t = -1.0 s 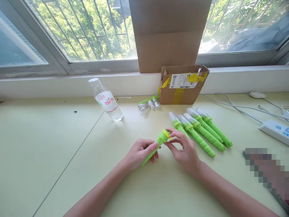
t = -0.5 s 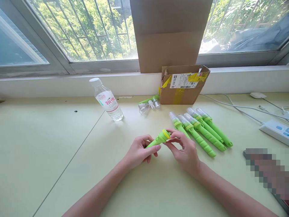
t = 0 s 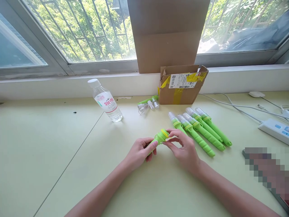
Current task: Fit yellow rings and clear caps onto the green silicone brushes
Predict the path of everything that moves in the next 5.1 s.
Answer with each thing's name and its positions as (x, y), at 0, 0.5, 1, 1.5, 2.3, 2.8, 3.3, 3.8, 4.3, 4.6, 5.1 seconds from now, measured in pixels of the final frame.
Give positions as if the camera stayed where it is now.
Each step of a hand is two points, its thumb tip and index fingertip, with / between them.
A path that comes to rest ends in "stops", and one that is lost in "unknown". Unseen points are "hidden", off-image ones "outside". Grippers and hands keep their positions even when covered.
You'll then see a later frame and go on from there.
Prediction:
green silicone brush: (156, 143) (152, 149) (154, 146) (153, 149) (154, 146) (153, 150) (154, 144) (153, 148) (154, 147) (153, 148) (155, 149)
left hand: (159, 142)/(157, 154) (156, 141)/(159, 151) (162, 148)/(154, 149) (159, 143)/(162, 151) (162, 149)/(154, 149) (160, 144)/(160, 150) (160, 144)/(160, 148) (162, 146)/(158, 150) (162, 146)/(160, 149) (163, 149)/(154, 149) (162, 145)/(163, 152)

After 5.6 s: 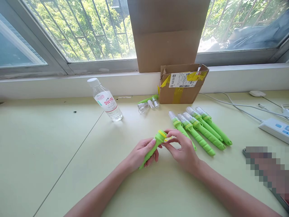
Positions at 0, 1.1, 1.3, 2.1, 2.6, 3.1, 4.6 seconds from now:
green silicone brush: (152, 149) (156, 147) (154, 148) (156, 147) (156, 145) stops
left hand: (157, 140)/(160, 151) (159, 140)/(159, 153) (157, 139)/(158, 154) (166, 152)/(157, 151) (163, 148)/(158, 154) (159, 141)/(161, 151) (160, 142)/(161, 152)
right hand: (165, 143)/(166, 140) (167, 142)/(169, 142) (166, 144)/(168, 143) (171, 142)/(170, 144) (170, 141)/(169, 143) (168, 141)/(169, 140) (166, 141)/(168, 139)

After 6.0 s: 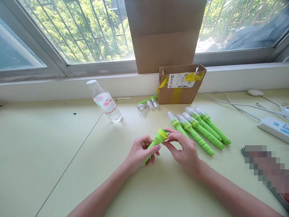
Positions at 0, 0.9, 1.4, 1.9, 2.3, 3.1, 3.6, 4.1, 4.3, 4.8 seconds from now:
green silicone brush: (154, 145) (151, 151) (152, 145) (152, 148) (153, 150) (155, 145) (155, 144) (155, 146) (155, 147) (154, 151)
left hand: (161, 146)/(153, 149) (156, 142)/(158, 149) (161, 148)/(159, 145) (161, 147)/(158, 148) (160, 143)/(165, 151) (163, 148)/(155, 148) (161, 142)/(163, 146) (160, 140)/(162, 150) (159, 140)/(161, 151) (157, 140)/(162, 150)
right hand: (166, 142)/(166, 140) (165, 146)/(164, 138) (163, 147)/(163, 139) (167, 142)/(165, 141) stops

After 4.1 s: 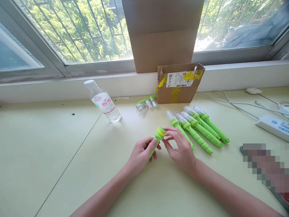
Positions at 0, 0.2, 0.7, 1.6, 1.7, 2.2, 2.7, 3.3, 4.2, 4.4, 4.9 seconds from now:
green silicone brush: (154, 145) (154, 147) (153, 150) (152, 151) (152, 151) (152, 147) (153, 151) (153, 150) (153, 149) (154, 149) (155, 146)
yellow ring: (160, 133) (160, 133) (161, 135) (160, 137) (160, 138) (159, 137) (160, 136) (160, 136) (159, 140) (160, 139) (160, 137)
left hand: (159, 140)/(161, 149) (157, 140)/(160, 150) (155, 139)/(160, 150) (161, 145)/(163, 148) (160, 144)/(163, 149) (162, 147)/(159, 147) (162, 146)/(158, 149) (157, 140)/(161, 150) (162, 146)/(160, 145) (165, 151)/(160, 149) (163, 146)/(162, 151)

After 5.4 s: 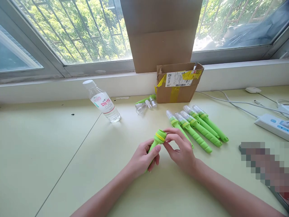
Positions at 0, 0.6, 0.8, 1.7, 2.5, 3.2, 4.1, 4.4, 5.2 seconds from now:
left hand: (162, 146)/(162, 147) (160, 144)/(160, 147) (159, 142)/(162, 149) (163, 146)/(158, 148) (161, 143)/(156, 145) (162, 146)/(159, 146) (159, 141)/(162, 150) (162, 146)/(157, 145) (160, 143)/(161, 148)

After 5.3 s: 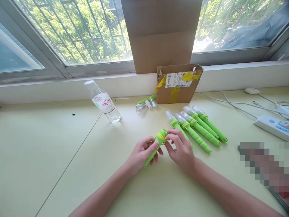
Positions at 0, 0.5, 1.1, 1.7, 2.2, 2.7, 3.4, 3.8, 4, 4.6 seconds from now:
green silicone brush: (154, 148) (154, 146) (154, 144) (154, 147) (152, 152) (151, 153) (147, 152) stops
yellow ring: (161, 137) (161, 137) (160, 137) (159, 136) (158, 138) (157, 139) (154, 136) stops
left hand: (161, 143)/(161, 149) (163, 146)/(157, 145) (162, 146)/(158, 147) (158, 142)/(162, 148) (158, 140)/(160, 147) (161, 144)/(160, 150) (151, 136)/(158, 149) stops
right hand: (167, 140)/(166, 141) (167, 139)/(166, 141) (166, 139)/(166, 142) (166, 138)/(165, 139) (165, 140)/(164, 141) (165, 141)/(163, 143) (163, 143)/(160, 140) stops

